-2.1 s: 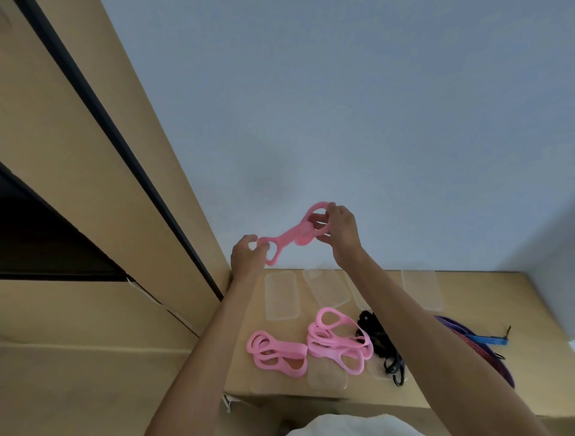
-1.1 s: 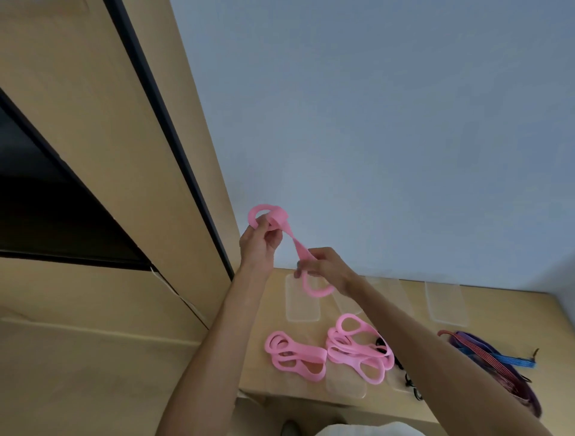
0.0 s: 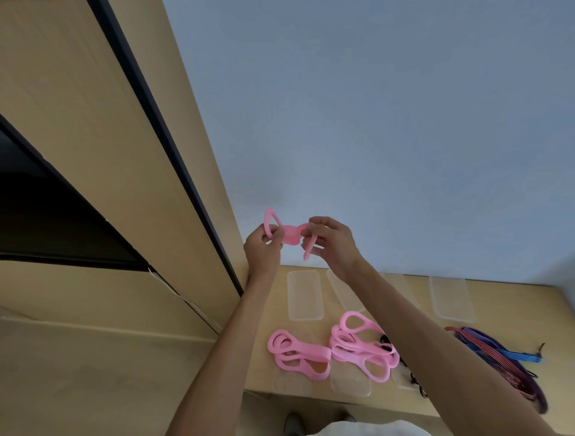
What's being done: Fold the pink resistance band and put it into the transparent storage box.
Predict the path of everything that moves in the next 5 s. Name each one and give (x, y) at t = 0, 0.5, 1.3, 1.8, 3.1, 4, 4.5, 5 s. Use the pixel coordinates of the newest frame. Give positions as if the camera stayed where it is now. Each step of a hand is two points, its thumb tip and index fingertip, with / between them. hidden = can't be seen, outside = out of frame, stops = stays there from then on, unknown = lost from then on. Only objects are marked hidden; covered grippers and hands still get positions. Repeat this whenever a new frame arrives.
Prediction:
pink resistance band: (291, 235) (290, 229) (303, 242) (305, 245) (307, 255) (302, 259) (303, 276) (305, 280)
left hand: (280, 232)/(282, 235) (273, 231)/(277, 234) (294, 235)/(299, 236) (306, 241)/(306, 250) (280, 262)/(282, 263) (294, 250)/(298, 256) (302, 268)/(303, 266) (301, 284)/(305, 275)
right hand: (309, 229)/(307, 226) (318, 235)/(322, 220) (301, 216)/(299, 235) (320, 237)/(316, 248) (347, 236)/(336, 236) (305, 257)/(308, 240) (300, 269)/(305, 261) (311, 289)/(310, 274)

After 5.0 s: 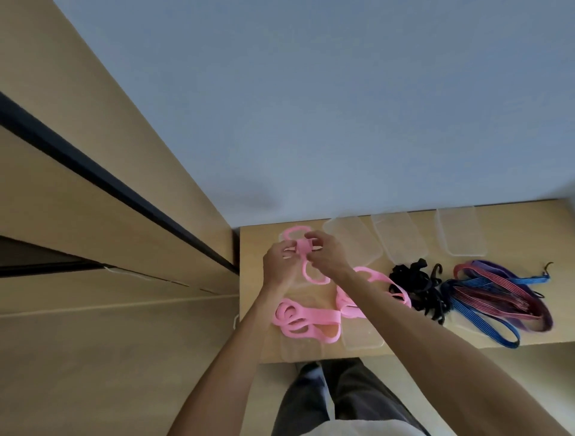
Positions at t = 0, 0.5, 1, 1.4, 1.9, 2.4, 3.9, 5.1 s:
pink resistance band: (304, 249) (301, 255) (295, 249) (295, 248) (290, 252) (293, 248) (303, 255) (303, 255)
pink resistance band: (310, 315) (310, 315) (310, 315) (310, 315) (310, 315) (310, 315) (296, 318) (308, 316)
left hand: (299, 255)/(302, 244) (299, 252)/(300, 245) (290, 249)/(292, 242) (288, 242)/(293, 229) (277, 245)/(284, 240) (282, 257)/(288, 259) (276, 317)/(278, 314) (283, 324)/(280, 320)
right hand: (312, 257)/(306, 238) (308, 256)/(302, 241) (298, 247)/(299, 241) (301, 248)/(302, 242) (303, 263)/(300, 257) (307, 257)/(304, 251) (310, 307)/(306, 301) (315, 299)/(316, 303)

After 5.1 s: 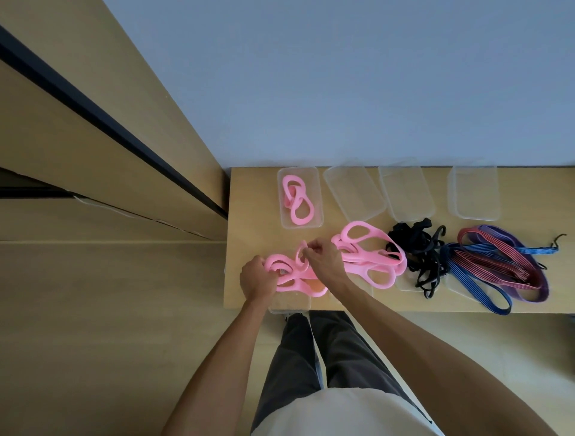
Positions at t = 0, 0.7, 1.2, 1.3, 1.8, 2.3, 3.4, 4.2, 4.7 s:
pink resistance band: (297, 268) (294, 203) (299, 190) (300, 212) (318, 195) (327, 198) (314, 180) (300, 171) (280, 184)
left hand: (271, 273)/(268, 269) (292, 200)/(286, 200) (301, 181)/(296, 182) (305, 186)/(300, 188) (299, 198)/(305, 201) (261, 217)/(257, 207) (277, 169)/(260, 166) (281, 183)/(280, 188) (261, 178)/(256, 180)
right hand: (307, 251)/(308, 255) (295, 193)/(304, 200) (298, 192)/(295, 208) (297, 193)/(294, 212) (365, 173)/(356, 194) (369, 163)/(355, 172) (341, 214)/(345, 221) (331, 154)/(333, 164) (337, 174)/(341, 165)

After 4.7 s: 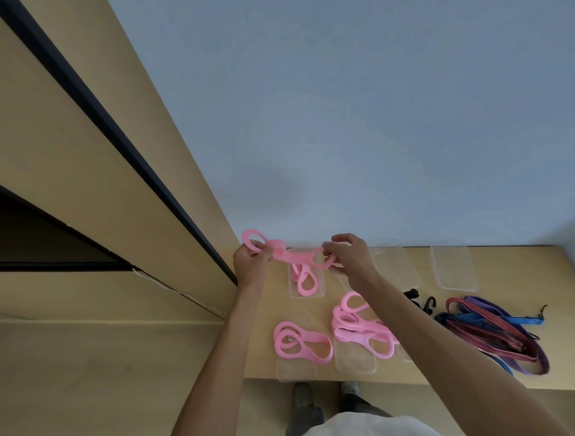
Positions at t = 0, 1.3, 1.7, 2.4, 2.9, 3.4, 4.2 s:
pink resistance band: (286, 254) (302, 242) (312, 251) (311, 261) (308, 275) (302, 267) (301, 269)
left hand: (273, 251)/(270, 252) (298, 251)/(294, 243) (274, 252)/(278, 245) (311, 270)/(307, 258) (313, 286)/(307, 268) (305, 273)/(298, 264) (295, 266)/(292, 263)
right hand: (326, 248)/(329, 242) (316, 238)/(318, 254) (349, 238)/(338, 244) (320, 243)/(322, 240) (318, 285)/(315, 268) (313, 274)/(310, 263) (309, 278)/(305, 270)

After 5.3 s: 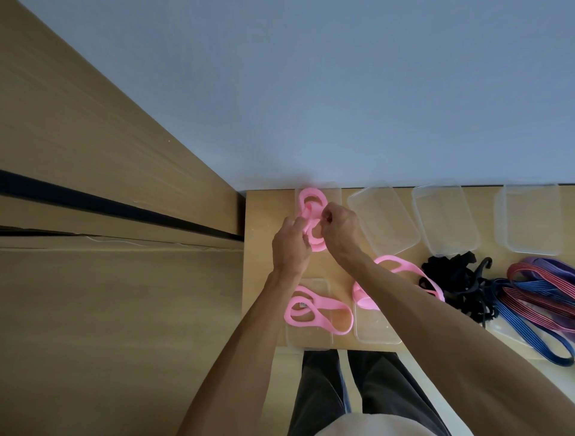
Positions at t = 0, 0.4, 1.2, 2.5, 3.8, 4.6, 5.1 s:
pink resistance band: (317, 312) (317, 312) (317, 312) (305, 311) (346, 232) (385, 216) (381, 211)
left hand: (307, 232)/(307, 220) (306, 232)/(307, 230) (312, 231)/(306, 208) (294, 305)/(291, 303) (321, 224)/(350, 233) (406, 242)/(390, 236) (387, 220)/(400, 219)
right hand: (332, 224)/(325, 222) (334, 221)/(331, 222) (316, 233)/(311, 213) (326, 321)/(314, 307) (386, 225)/(381, 221) (393, 227)/(381, 217) (399, 209)/(390, 219)

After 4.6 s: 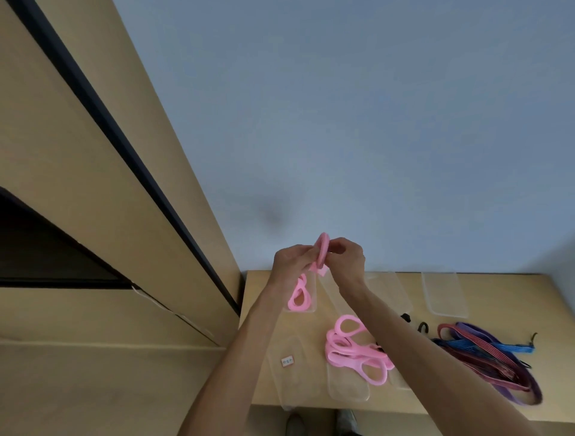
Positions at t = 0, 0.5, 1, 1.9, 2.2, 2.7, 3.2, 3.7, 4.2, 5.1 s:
pink resistance band: (322, 253) (321, 251) (329, 234) (304, 242) (293, 234) (284, 236) (288, 235) (300, 233) (304, 233) (305, 244)
left hand: (322, 251)/(321, 258) (321, 253)/(327, 253) (334, 238)/(329, 234) (310, 245)/(297, 247) (285, 229)/(291, 228) (264, 218)/(270, 222) (266, 224)/(267, 225) (300, 232)/(300, 232) (305, 252)/(310, 239) (276, 258)/(279, 251)
right hand: (325, 258)/(318, 250) (322, 242)/(320, 250) (339, 234)/(336, 240) (309, 220)/(309, 228) (316, 217)/(309, 227) (305, 248)/(303, 254) (329, 243)/(334, 236) (307, 220)/(309, 219) (301, 217)/(302, 237) (330, 227)/(325, 230)

